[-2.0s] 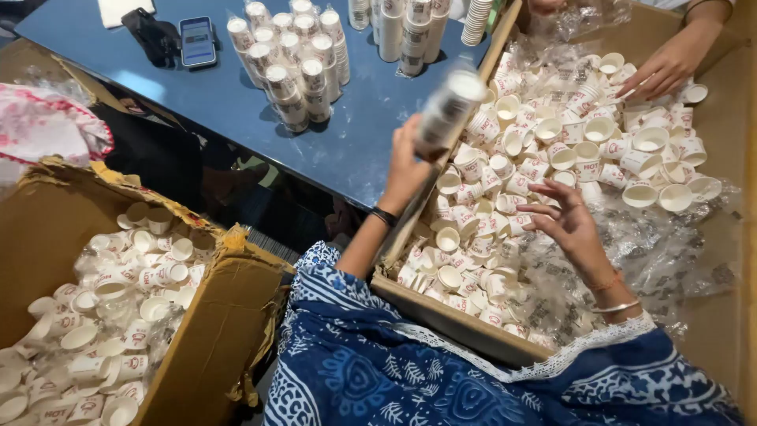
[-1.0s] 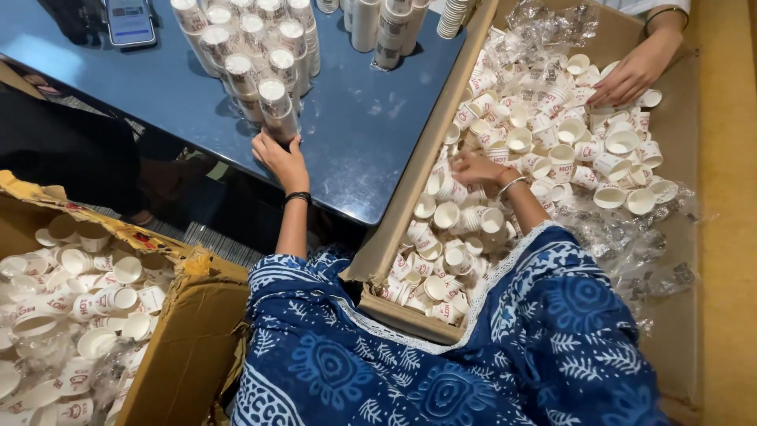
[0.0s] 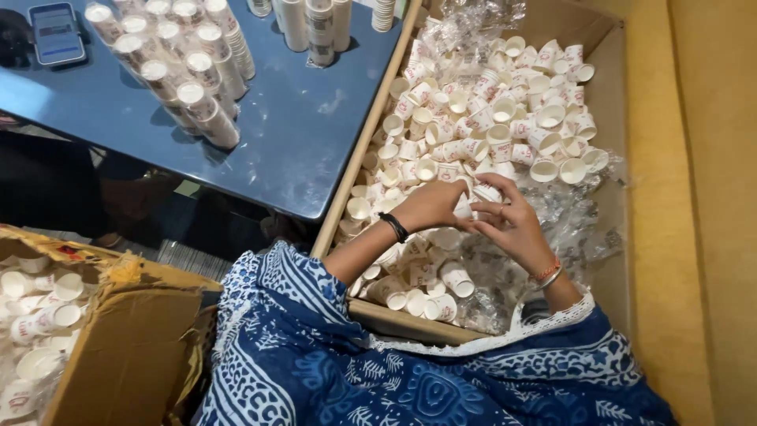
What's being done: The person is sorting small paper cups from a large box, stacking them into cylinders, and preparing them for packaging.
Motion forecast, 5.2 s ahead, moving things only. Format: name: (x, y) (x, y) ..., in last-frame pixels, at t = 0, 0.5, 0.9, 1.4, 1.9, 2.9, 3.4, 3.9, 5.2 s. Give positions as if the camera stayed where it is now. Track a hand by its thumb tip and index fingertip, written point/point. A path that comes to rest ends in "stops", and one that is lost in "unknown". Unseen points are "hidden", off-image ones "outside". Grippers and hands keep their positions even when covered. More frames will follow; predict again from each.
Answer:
tall stack of paper cups: (473, 204) (483, 204) (477, 217) (451, 200) (452, 207) (456, 202) (460, 208) (460, 208) (457, 202)
white printed paper cups: hidden hidden hidden (480, 209) (485, 209) (509, 205) (508, 205) (496, 206) hidden
left hand: (470, 232)/(459, 197) (480, 234)/(487, 201) (478, 242)/(489, 194) (467, 224)/(453, 189) (440, 245)/(457, 195) (461, 234)/(478, 164) (458, 238)/(482, 193) (457, 241)/(484, 190) (458, 230)/(475, 187)
right hand: (474, 226)/(472, 212) (476, 218)/(478, 194) (505, 203)/(500, 196) (499, 225)/(496, 206) (504, 207)/(493, 198) (522, 196)/(521, 186) (521, 193)/(522, 183) (520, 194)/(512, 175) (479, 210)/(488, 201)

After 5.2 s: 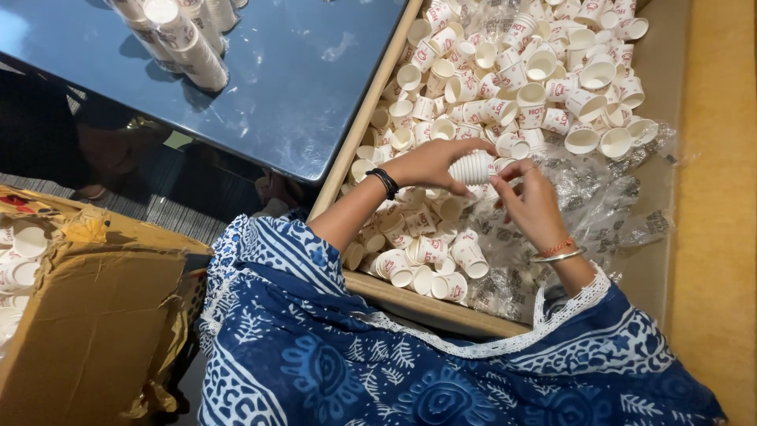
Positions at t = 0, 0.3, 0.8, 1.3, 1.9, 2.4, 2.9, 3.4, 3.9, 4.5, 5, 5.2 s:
tall stack of paper cups: (472, 169) (462, 180) (453, 189) (491, 163) (497, 154) (464, 167) (464, 186) (454, 170) (455, 175) (469, 170) (444, 171) (448, 168)
left hand: (470, 201)/(494, 153) (457, 208)/(472, 163) (438, 217)/(462, 174) (470, 207)/(490, 149) (483, 194)/(499, 140) (462, 197)/(473, 151) (441, 216)/(467, 175) (433, 187)/(461, 152) (436, 195)/(465, 155) (450, 197)/(486, 146) (421, 189)/(444, 152) (428, 186)/(452, 150)
right hand: (494, 180)/(504, 171) (485, 263)/(465, 235) (487, 243)/(492, 230) (515, 177)/(520, 166) (516, 174)/(519, 168) (495, 181)/(498, 173) (494, 183)/(493, 176) (443, 253)/(431, 228) (486, 202)/(492, 197) (496, 177)/(488, 180) (459, 242)/(435, 231) (469, 201)/(481, 198)

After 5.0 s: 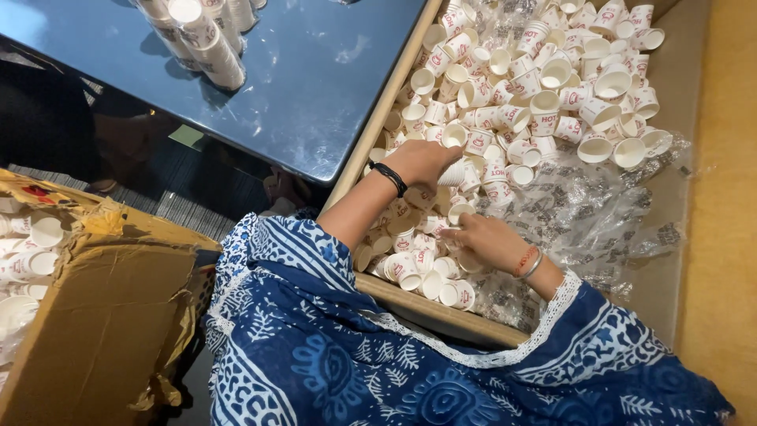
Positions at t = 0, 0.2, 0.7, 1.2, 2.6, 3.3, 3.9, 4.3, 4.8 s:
tall stack of paper cups: (453, 174) (457, 172) (475, 171) (475, 173) (513, 194) (601, 148) (609, 153) (548, 162) (553, 160)
clear plastic sleeve: hidden hidden hidden hidden hidden (519, 218) (511, 120) (484, 148) (492, 136)
left hand: (430, 192)/(454, 155) (437, 189)/(462, 154) (452, 194)/(489, 149) (444, 195)/(486, 141) (519, 196)/(543, 168) (492, 240)/(498, 224) (491, 128)/(497, 115) (475, 134)/(469, 138) (487, 121)/(485, 129)
right hand: (465, 247)/(442, 234) (478, 206)/(490, 202) (511, 172)/(491, 177) (505, 182)/(498, 176) (535, 191)/(521, 164) (662, 161)/(595, 129) (689, 176)/(607, 119) (594, 164)/(549, 144) (595, 171)/(538, 135)

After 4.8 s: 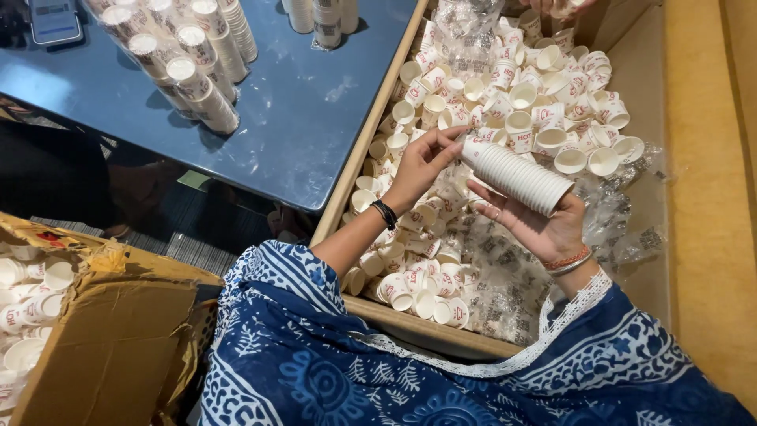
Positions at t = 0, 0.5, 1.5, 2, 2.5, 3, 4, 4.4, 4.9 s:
tall stack of paper cups: (517, 176) (516, 176) (499, 175) (497, 190) (449, 185) (493, 216) (514, 214) (499, 209) (481, 259)
clear plastic sleeve: (462, 160) (461, 150) (447, 150) (460, 169) (445, 183) (483, 218) (514, 218) (503, 198) (481, 259)
left hand: (456, 147)/(455, 154) (454, 143)/(450, 154) (453, 145)/(457, 129) (483, 188)/(494, 169) (491, 221)/(517, 200) (491, 193)/(487, 186) (493, 223)/(507, 166) (490, 210)/(494, 167) (487, 233)/(502, 177)
right hand: (553, 183)/(502, 154) (573, 195)/(513, 154) (530, 169)/(496, 150) (512, 204)/(508, 203) (502, 207)/(504, 204) (521, 208)/(527, 192) (550, 200)/(550, 191) (547, 201)/(557, 179) (496, 243)/(491, 207)

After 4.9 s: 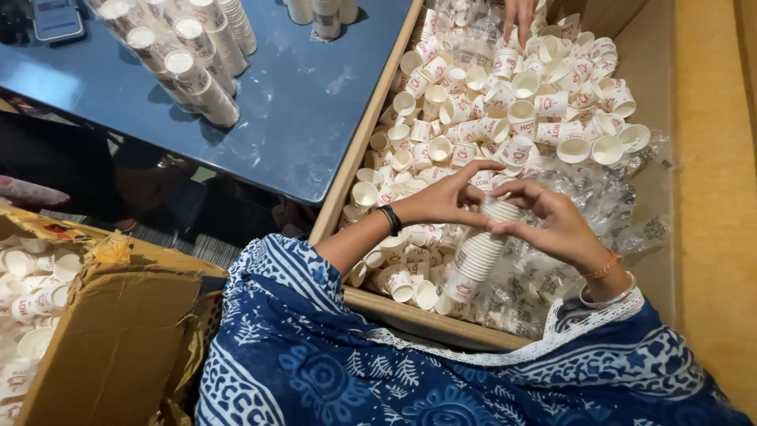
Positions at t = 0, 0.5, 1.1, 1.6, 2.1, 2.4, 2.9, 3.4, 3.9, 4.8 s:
tall stack of paper cups: (479, 251) (468, 190) (180, 120) (168, 108) (187, 105) stops
clear plastic sleeve: (479, 251) (468, 190) (180, 120) (168, 108) (187, 105) stops
short stack of paper cups: hidden hidden hidden hidden hidden hidden (463, 202) (474, 220) (451, 208) (472, 214)
left hand: (488, 226)/(503, 170) (476, 220)/(488, 162) (227, 124)/(195, 121) (214, 131)/(176, 126) (230, 143)/(171, 129) (195, 116)/(137, 110) (451, 240)/(464, 189) (482, 248)/(487, 196) (448, 235)/(440, 202) (470, 238)/(482, 186)
right hand: (496, 236)/(491, 200) (518, 187)/(509, 169) (477, 197)/(468, 178) (464, 271)/(455, 241) (459, 254)/(457, 235) (430, 218)/(405, 196) (482, 201)/(470, 202) (485, 206)/(491, 199) (477, 255)/(477, 241) (481, 215)/(476, 214)

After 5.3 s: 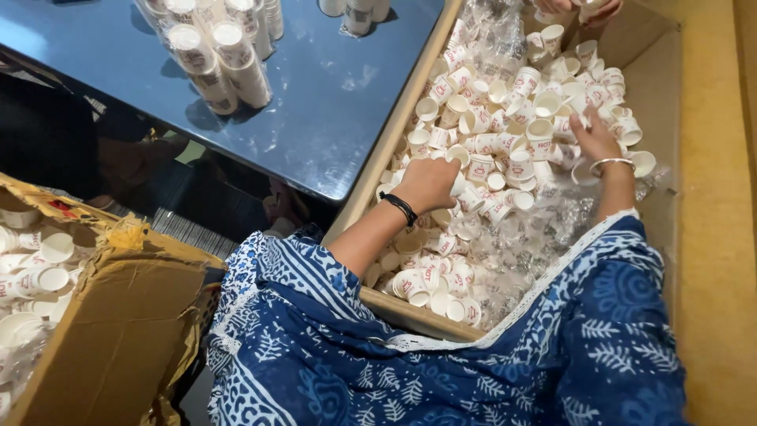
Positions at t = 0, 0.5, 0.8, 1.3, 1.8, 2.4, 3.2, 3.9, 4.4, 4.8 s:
short stack of paper cups: (457, 183) (469, 162) (477, 187) (505, 221) (508, 223) (498, 238) (493, 224) (476, 203) (494, 219) (497, 206)
left hand: (451, 201)/(448, 172) (471, 175)/(463, 146) (479, 202)/(478, 168) (494, 244)/(528, 190) (498, 240)/(540, 203) (481, 258)/(520, 219) (484, 249)/(522, 201) (453, 212)/(475, 188) (468, 241)/(524, 187) (474, 229)/(530, 175)
right hand: (569, 116)/(589, 104) (459, 223)/(451, 217) (498, 249)/(497, 221) (505, 232)/(515, 202) (503, 261)/(514, 196) (505, 236)/(513, 185) (511, 219)/(519, 215) (501, 233)/(496, 224) (525, 215)/(521, 207) (522, 213)/(525, 200)

